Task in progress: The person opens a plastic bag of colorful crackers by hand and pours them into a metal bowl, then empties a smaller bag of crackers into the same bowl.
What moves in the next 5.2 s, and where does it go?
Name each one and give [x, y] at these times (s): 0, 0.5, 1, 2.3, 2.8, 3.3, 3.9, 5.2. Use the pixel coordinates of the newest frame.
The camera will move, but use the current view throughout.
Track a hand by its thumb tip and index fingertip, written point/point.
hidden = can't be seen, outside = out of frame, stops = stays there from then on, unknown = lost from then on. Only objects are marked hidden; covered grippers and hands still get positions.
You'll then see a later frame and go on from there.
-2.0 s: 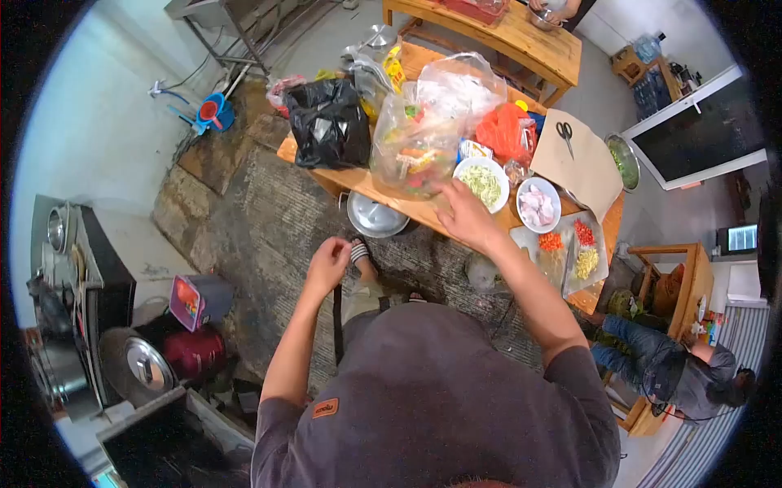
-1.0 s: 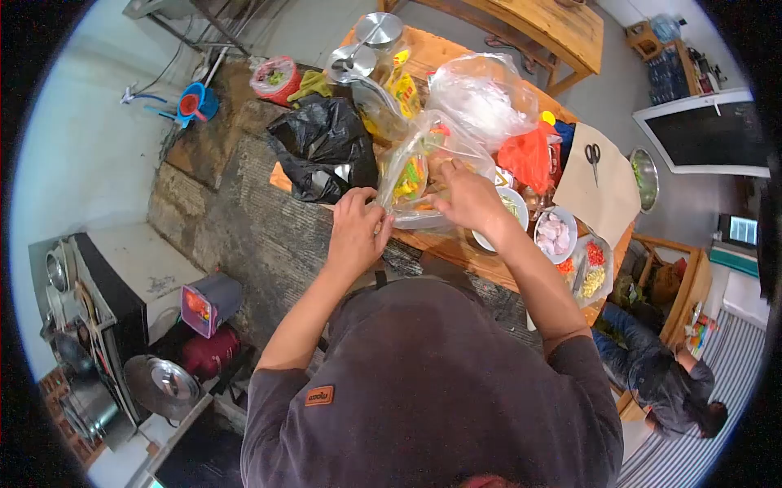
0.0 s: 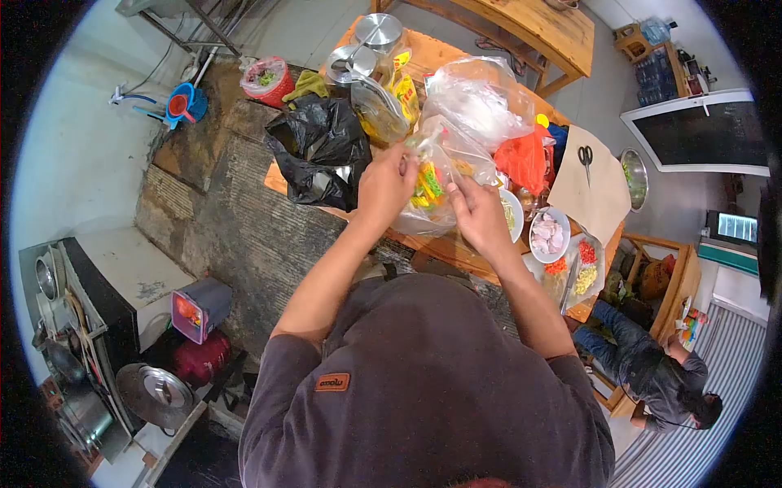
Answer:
small clear zip bag for colorful crackers: [430, 183] [480, 137] [426, 146] [413, 209] [377, 239] [334, 271] [259, 334] [141, 367]
large clear plastic bag of groceries: [445, 173] [435, 194] [432, 167] stops
left hand: [419, 163]/[412, 157] [392, 157]/[382, 151] [417, 164]/[405, 134] [397, 182]/[394, 178] [361, 210]/[355, 205] [323, 261]/[326, 266] [272, 347]/[277, 344] [146, 370]/[147, 376]
right hand: [452, 188]/[451, 182] [543, 157]/[537, 149] [491, 116]/[487, 98] [430, 198]/[422, 189] [390, 234]/[394, 232] [328, 266]/[334, 266] [269, 343]/[272, 332] [134, 359]/[133, 356]

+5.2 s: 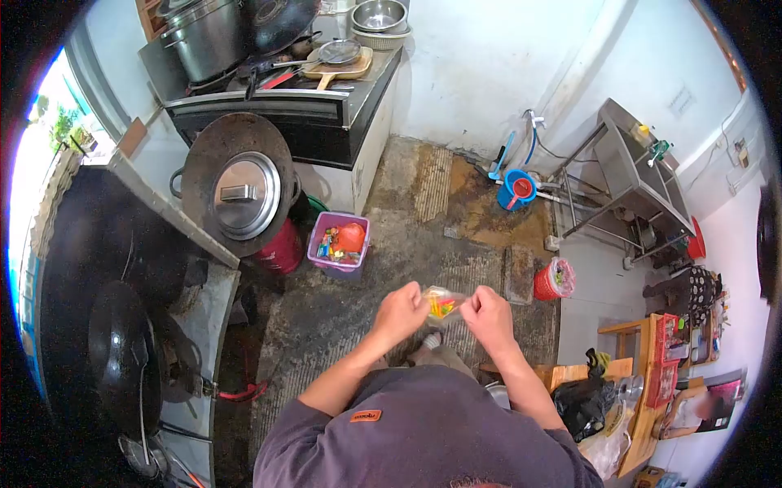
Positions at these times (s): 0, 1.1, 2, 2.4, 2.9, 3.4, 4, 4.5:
small clear zip bag for colorful crackers: [441, 304] [443, 103] [398, 26] [399, 19] [401, 22] [405, 20] [403, 21] [401, 25]
steel mixing bowl: [379, 15] [379, 15] [380, 12] [381, 13] outside outside outside [382, 13]
steel mixing bowl: hidden hidden [395, 2] [404, 0] outside outside outside [402, 9]
left hand: [424, 302]/[412, 302] [433, 99]/[435, 94] [392, 25]/[392, 25] [390, 16]/[390, 17] [385, 18]/[388, 18] [383, 10]/[387, 13] [382, 9]/[385, 13] [381, 15]/[383, 18]
right hand: [465, 302]/[475, 306] [453, 96]/[458, 96] [399, 7]/[407, 13] [399, 8]/[402, 13] outside outside outside [400, 6]/[403, 11]

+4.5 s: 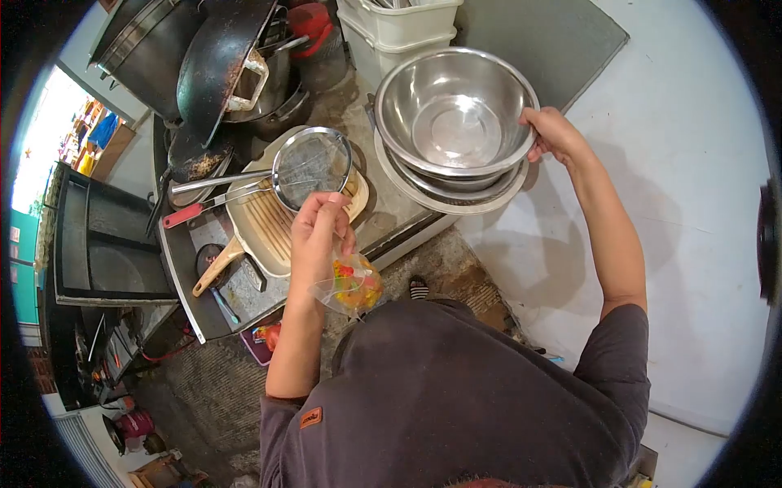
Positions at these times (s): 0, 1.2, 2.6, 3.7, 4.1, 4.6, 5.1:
small clear zip bag for colorful crackers: [351, 284] [401, 240] [256, 423] outside outside outside outside
steel mixing bowl: [456, 111] [442, 114] [191, 326] outside outside outside outside
steel mixing bowl: [456, 178] [451, 179] [370, 305] hidden hidden hidden hidden
left hand: [333, 198]/[345, 204] [398, 153]/[395, 145] [194, 385]/[202, 377] outside outside outside outside
right hand: [522, 115]/[522, 132] [524, 94]/[535, 104] [207, 248]/[200, 205] outside outside outside outside

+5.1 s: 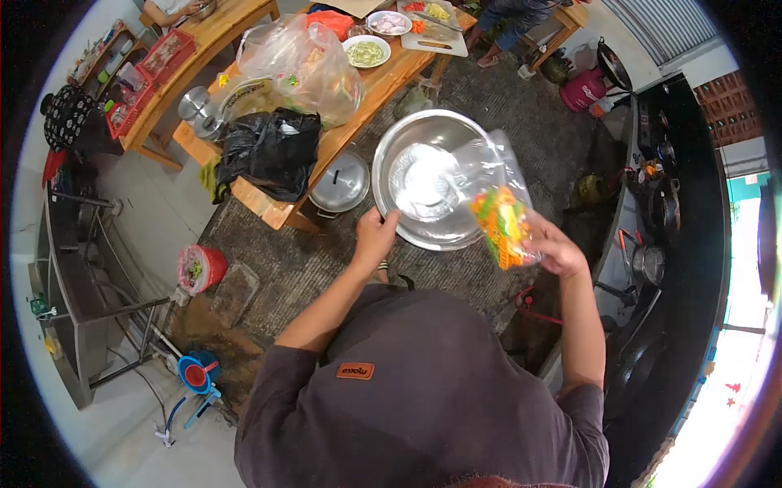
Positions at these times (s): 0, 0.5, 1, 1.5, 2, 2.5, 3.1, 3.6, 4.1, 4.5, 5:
small clear zip bag for colorful crackers: [495, 205] [473, 133] [526, 112] [522, 106] [481, 116] [468, 70] outside [281, 21] [292, 49] [304, 77] [315, 82]
steel mixing bowl: [437, 179] [452, 140] [456, 132] [446, 136] [419, 145] [390, 174] [287, 246] [254, 240] stops
left hand: [396, 212]/[399, 210] [416, 172]/[417, 171] [423, 169]/[427, 166] [413, 172]/[417, 172] [389, 185]/[393, 180] [382, 235]/[379, 227] [307, 300]/[303, 294] [266, 289]/[265, 284] [276, 281]/[272, 277] [272, 275]/[268, 272] [273, 279]/[270, 279]
right hand: [528, 239]/[513, 211] [500, 116]/[499, 125] [534, 86]/[536, 100] [540, 88]/[535, 100] [520, 108]/[511, 113] [500, 95]/[478, 86] [372, 17]/[366, 4] [299, 40]/[291, 30] [312, 42]/[299, 39] [322, 66]/[315, 67] [333, 56]/[316, 71]

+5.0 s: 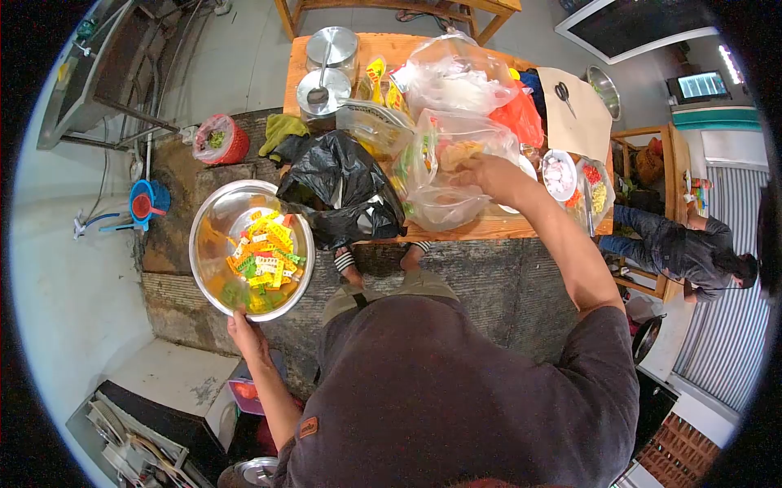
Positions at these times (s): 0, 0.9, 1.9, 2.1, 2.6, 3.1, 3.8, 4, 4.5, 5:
right hand: [483, 187]/[453, 180] [445, 143]/[452, 135] [431, 163]/[424, 121] [433, 162]/[424, 122] [434, 145]/[423, 124] [429, 144]/[423, 134] [428, 144]/[424, 134] [441, 126]/[442, 111] [359, 215]/[346, 177] [356, 232]/[355, 186]

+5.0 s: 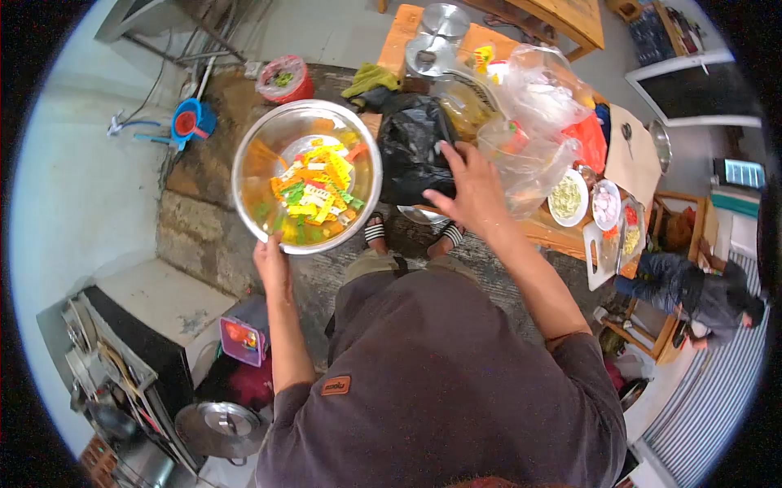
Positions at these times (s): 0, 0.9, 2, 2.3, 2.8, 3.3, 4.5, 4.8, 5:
large clear plastic bag of groceries: [525, 165] [534, 192] [570, 197] [582, 192] [567, 180] [554, 177] [562, 177] [565, 177] [571, 185]
steel mixing bowl: [307, 177] [313, 174] [625, 110] [594, 111] [580, 109] stops
black plastic bag: [414, 148] [458, 149] stops
left hand: [276, 232]/[277, 224] [266, 258]/[269, 239] [582, 125]/[557, 123] [571, 196]/[577, 161] [564, 224]/[580, 206] [551, 235]/[566, 221] [555, 227]/[570, 215] [552, 216]/[567, 205] [548, 178]/[558, 162]
right hand: [436, 189]/[449, 145] [583, 173]/[591, 162] [642, 153]/[631, 150] [616, 146]/[606, 140] [609, 143]/[602, 142] [611, 140]/[604, 140] [604, 145]/[609, 146] [602, 144]/[603, 144] [601, 146]/[597, 142]

